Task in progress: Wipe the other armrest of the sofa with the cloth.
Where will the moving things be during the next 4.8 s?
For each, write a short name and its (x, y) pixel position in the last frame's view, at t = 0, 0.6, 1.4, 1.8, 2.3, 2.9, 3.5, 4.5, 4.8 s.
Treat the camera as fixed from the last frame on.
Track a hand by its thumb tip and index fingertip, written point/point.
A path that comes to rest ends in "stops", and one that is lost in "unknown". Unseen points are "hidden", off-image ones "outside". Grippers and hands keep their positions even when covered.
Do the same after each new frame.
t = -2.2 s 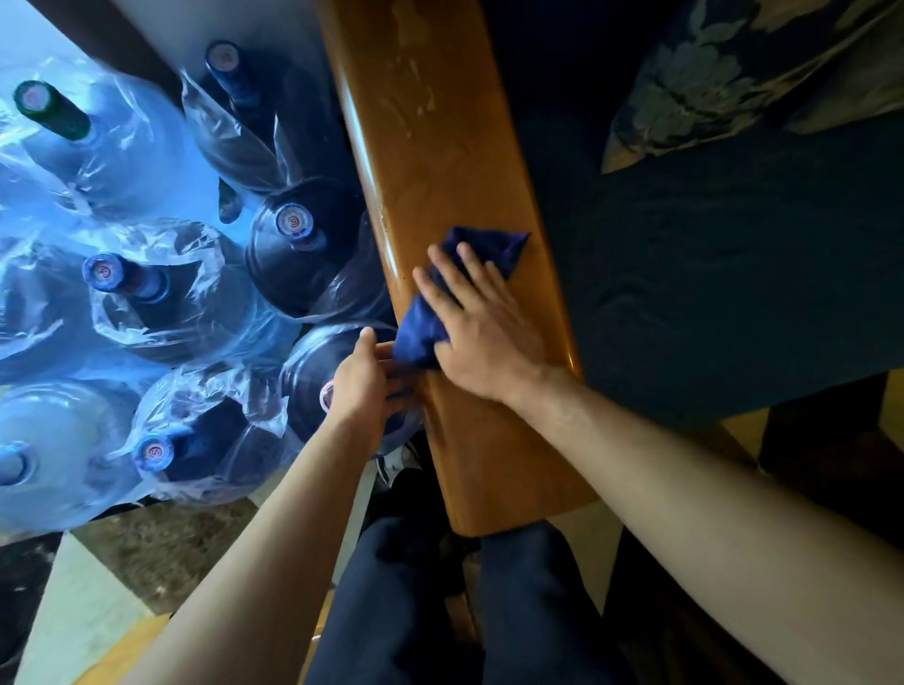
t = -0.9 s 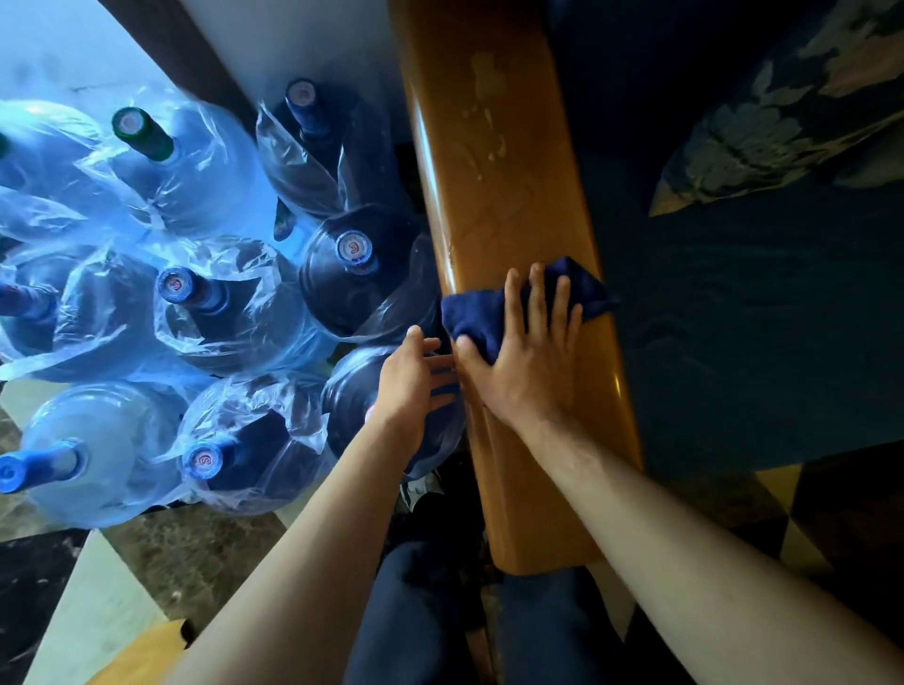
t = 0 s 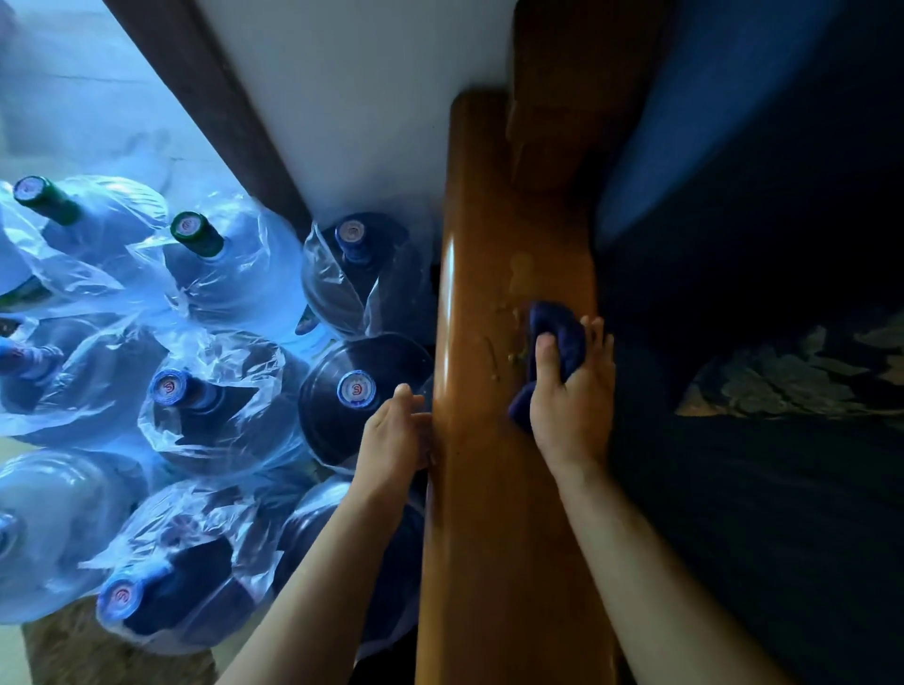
dark blue cloth: (554, 346) (491, 221) (549, 291) (469, 375) (505, 385) (542, 490) (526, 669) (560, 644) (540, 441)
left hand: (403, 382)/(434, 399) (397, 343)/(429, 362) (400, 392)/(444, 417) (384, 421)/(421, 442) (381, 427)/(423, 454) (421, 433)/(439, 464) (410, 475)/(428, 501) (408, 482)/(426, 507) (409, 486)/(431, 514)
right hand: (547, 326)/(586, 311) (439, 248)/(471, 205) (537, 267)/(596, 262) (429, 423)/(439, 355) (426, 386)/(489, 352) (525, 484)/(578, 434) (468, 641)/(555, 656) (547, 647)/(597, 591) (533, 449)/(605, 436)

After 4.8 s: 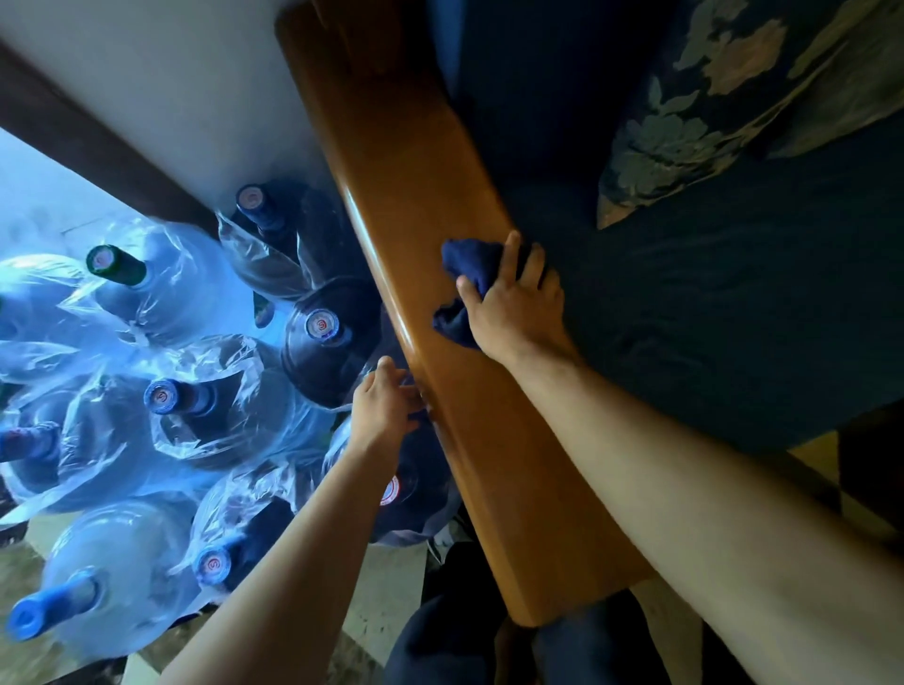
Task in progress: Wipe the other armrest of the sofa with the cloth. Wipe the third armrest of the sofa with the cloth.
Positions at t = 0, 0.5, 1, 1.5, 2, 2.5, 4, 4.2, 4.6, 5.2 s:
dark blue cloth: (476, 278) (571, 514) (454, 242) (523, 520) (694, 648) outside outside outside outside outside
left hand: (388, 361)/(418, 378) (459, 424)/(459, 432) (402, 408)/(411, 423) (402, 435)/(417, 456) (527, 613)/(517, 636) (682, 672)/outside outside outside outside outside
right hand: (471, 283)/(525, 250) (551, 512)/(622, 485) (431, 249)/(490, 231) (473, 574)/(525, 495) (705, 672)/(740, 611) outside/(781, 682) outside outside outside outside

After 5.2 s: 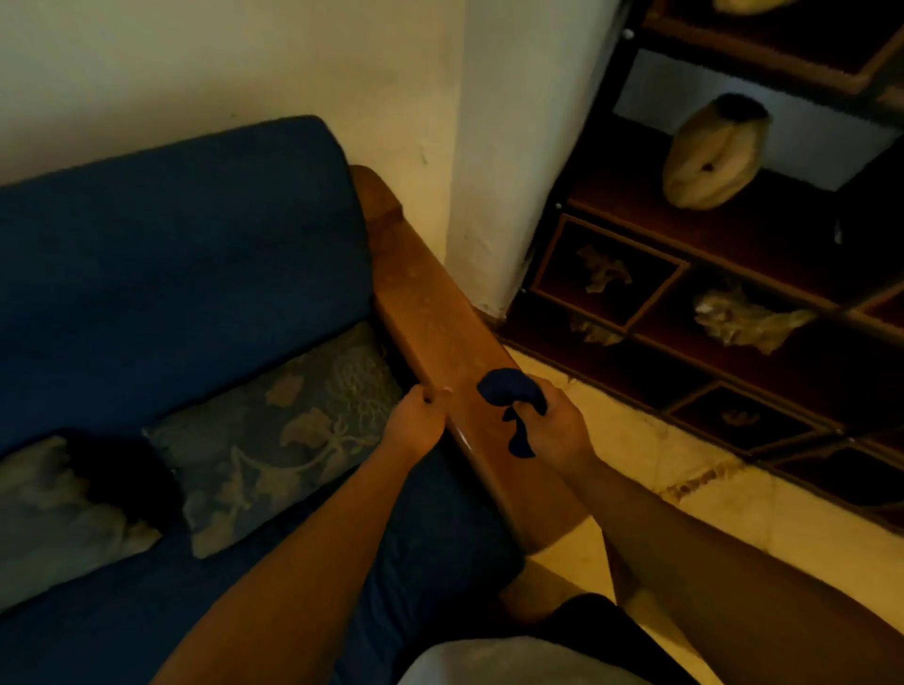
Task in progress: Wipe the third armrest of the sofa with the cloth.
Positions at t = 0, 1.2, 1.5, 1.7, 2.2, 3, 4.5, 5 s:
dark blue cloth: (513, 400) (409, 248) (403, 260) (407, 268) (416, 285) (435, 294) (525, 463) (514, 455)
left hand: (441, 383)/(436, 395) (390, 272)/(393, 279) (371, 320)/(381, 336) (377, 326)/(388, 334) (389, 347)/(400, 348) (409, 374)/(418, 376) (454, 471)/(463, 468) (471, 506)/(479, 501)
right hand: (521, 398)/(519, 377) (413, 245)/(410, 238) (387, 276)/(385, 262) (401, 273)/(402, 265) (405, 294)/(392, 284) (425, 313)/(422, 295) (513, 491)/(495, 467) (529, 496)/(500, 484)

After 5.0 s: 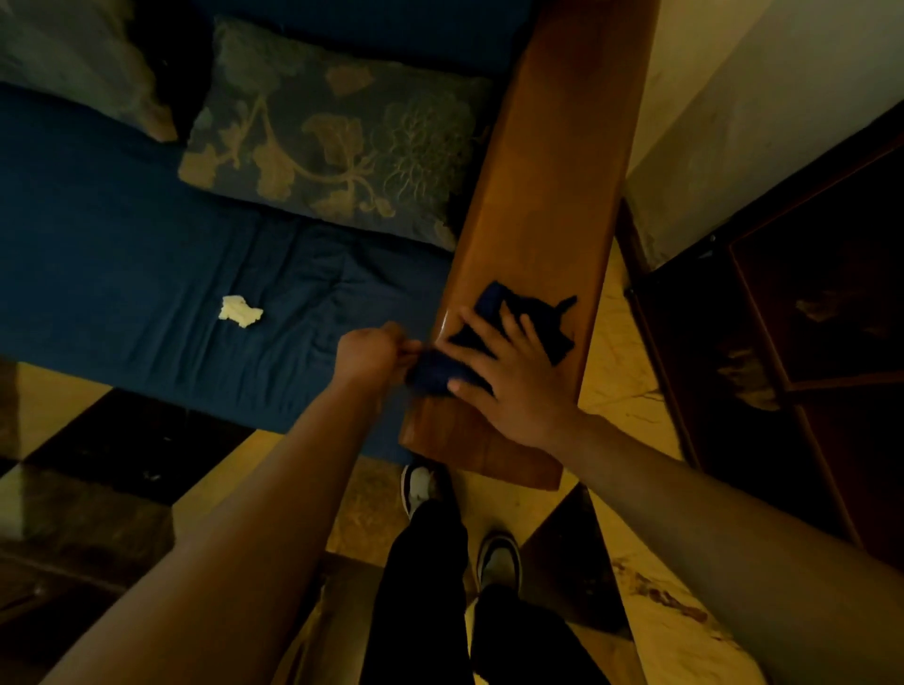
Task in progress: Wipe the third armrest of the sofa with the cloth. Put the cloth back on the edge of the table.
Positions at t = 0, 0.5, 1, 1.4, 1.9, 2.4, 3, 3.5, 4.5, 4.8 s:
dark blue cloth: (489, 339) (537, 333) (531, 450) (519, 453) (575, 553) outside hidden hidden hidden hidden
left hand: (396, 344)/(406, 345) (381, 410)/(389, 412) (389, 416)/(392, 431) (393, 430)/(403, 448) (554, 531)/(557, 532) outside unknown
right hand: (456, 392)/(443, 353) (509, 349)/(512, 312) (534, 471)/(507, 432) (518, 495)/(502, 455) (565, 566)/(567, 527) outside unknown

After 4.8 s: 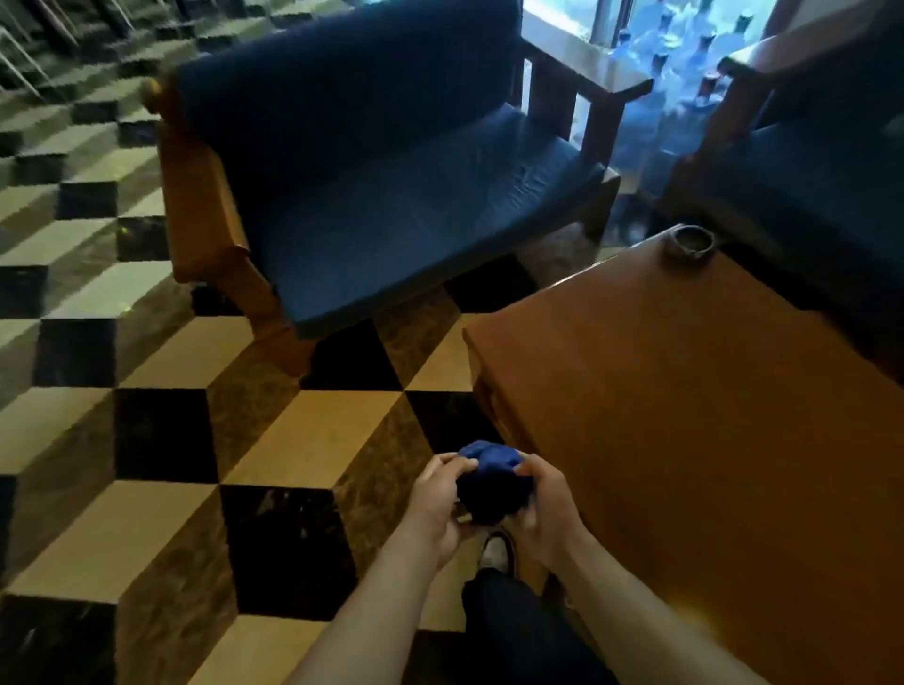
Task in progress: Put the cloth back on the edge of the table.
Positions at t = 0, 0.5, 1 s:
dark blue cloth: (493, 480) (504, 318) (508, 342)
left hand: (472, 454)/(474, 449) (493, 326)/(499, 305) (488, 345)/(503, 333)
right hand: (505, 451)/(482, 447) (500, 316)/(523, 323) (494, 347)/(523, 340)

